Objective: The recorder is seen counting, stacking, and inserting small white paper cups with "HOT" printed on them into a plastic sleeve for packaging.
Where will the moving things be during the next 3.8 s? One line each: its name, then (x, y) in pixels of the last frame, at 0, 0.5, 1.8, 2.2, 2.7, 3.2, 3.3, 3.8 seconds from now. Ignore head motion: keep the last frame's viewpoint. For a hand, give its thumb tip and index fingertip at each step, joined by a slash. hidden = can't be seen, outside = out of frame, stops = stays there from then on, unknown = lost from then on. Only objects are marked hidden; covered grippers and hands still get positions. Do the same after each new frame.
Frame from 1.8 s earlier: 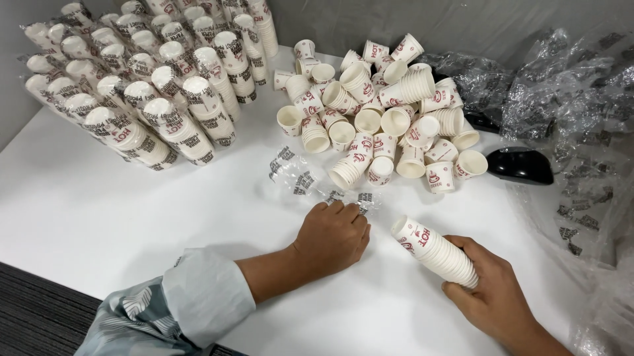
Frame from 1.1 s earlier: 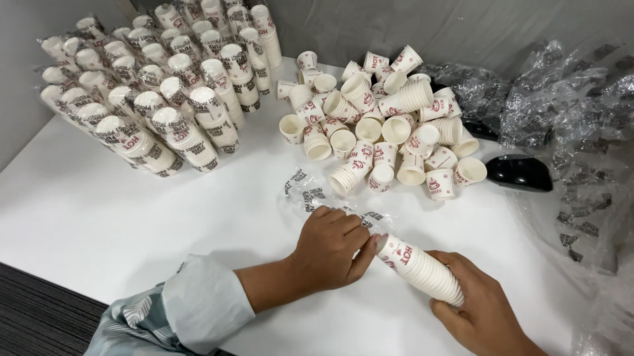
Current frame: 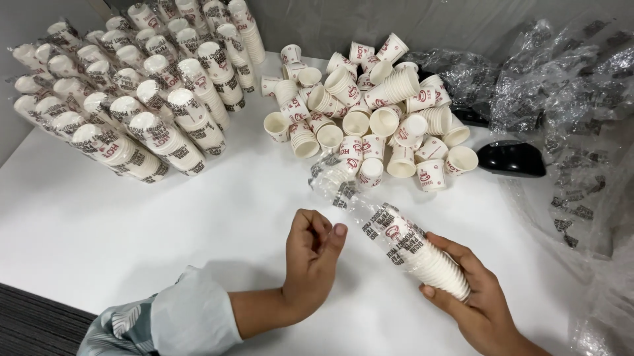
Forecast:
tall stack of paper cups: (426, 257) (404, 274) (388, 268) (403, 271) (390, 274) (361, 237) (356, 234) (381, 267)
clear printed plastic sleeve: (371, 216) (374, 235) (377, 248) (401, 261) (395, 273) (370, 245) (366, 242) (382, 269)
left hand: (352, 243)/(332, 246) (382, 262)/(377, 233) (390, 278)/(389, 250) (410, 329)/(416, 273) (394, 290)/(402, 258) (382, 262)/(391, 245) (375, 253)/(383, 237) (401, 304)/(409, 271)
right hand: (425, 290)/(426, 244) (403, 303)/(418, 264) (411, 317)/(414, 265) (414, 299)/(421, 260) (409, 295)/(424, 292) (425, 285)/(431, 271) (437, 287)/(430, 266) (415, 297)/(439, 295)

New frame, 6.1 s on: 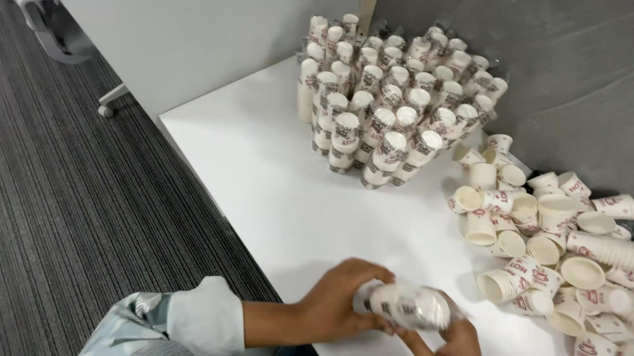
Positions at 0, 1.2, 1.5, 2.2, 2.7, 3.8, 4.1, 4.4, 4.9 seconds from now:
tall stack of paper cups: (404, 305) (348, 163) stops
clear printed plastic sleeve: (404, 305) (348, 163) stops
short stack of paper cups: (503, 284) (503, 284) (503, 284) (503, 284) (503, 284) (524, 311) (518, 275) (549, 285) (549, 285)
white paper cup: hidden hidden hidden hidden hidden outside (587, 354) outside outside
left hand: (391, 334)/(393, 290) (338, 205)/(341, 172) (339, 212)/(341, 190) (462, 295)/(469, 274) (543, 300)/(553, 268) (523, 333)/(529, 297) (513, 298)/(513, 259) outside/(560, 339) outside

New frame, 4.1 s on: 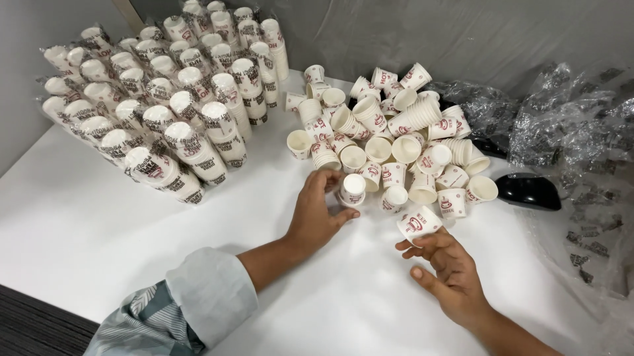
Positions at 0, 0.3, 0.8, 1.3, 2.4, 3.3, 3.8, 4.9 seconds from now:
white paper cup: (419, 224) (397, 246) (405, 253) (399, 253) (384, 289) (384, 289) (384, 289) hidden
white paper cup: (394, 200) (394, 200) (394, 200) (394, 200) (394, 200) (385, 201) (400, 245) (393, 292)
left hand: (359, 212)/(341, 180) (384, 265)/(381, 228) (386, 270)/(395, 241) (380, 257)/(394, 233) (373, 283)/(377, 239) (386, 255)/(373, 200) (378, 265)/(386, 245) (379, 305)/(387, 288)
right hand: (414, 270)/(415, 245) (404, 289)/(399, 270) (403, 274)/(420, 244) (405, 270)/(405, 238) (396, 304)/(397, 257) (387, 253)/(389, 218) (409, 267)/(418, 239) (401, 305)/(406, 286)

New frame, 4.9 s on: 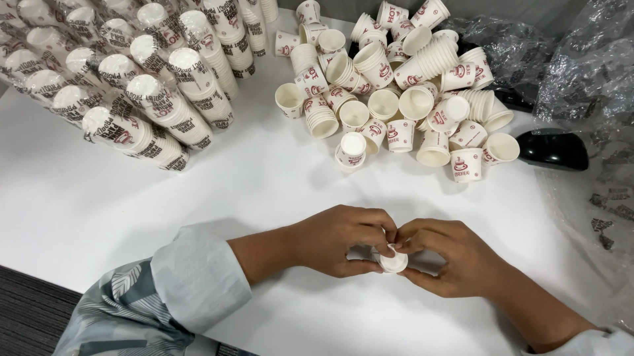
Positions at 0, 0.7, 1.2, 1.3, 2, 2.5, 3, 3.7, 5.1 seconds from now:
short stack of paper cups: (351, 151) (352, 160) (383, 197) (384, 196) (347, 154) (343, 148) (343, 148) (343, 148) (385, 190)
white paper cup: hidden hidden hidden hidden (435, 181) (417, 201) (407, 244) (397, 262) (390, 258)
left hand: (377, 275)/(387, 258) (365, 188)/(342, 138) (379, 218)/(383, 180) (380, 219)/(382, 181) (350, 176)/(331, 171) (389, 247)/(400, 210) (387, 257)/(395, 232) (380, 273)/(394, 257) (379, 212)/(378, 172)
right hand: (401, 273)/(407, 253) (414, 242)/(406, 201) (398, 262)/(376, 210) (399, 261)/(376, 209) (430, 233)/(435, 187) (424, 238)/(417, 218) (411, 260)/(423, 223) (405, 278)/(406, 250) (409, 240)/(392, 207)

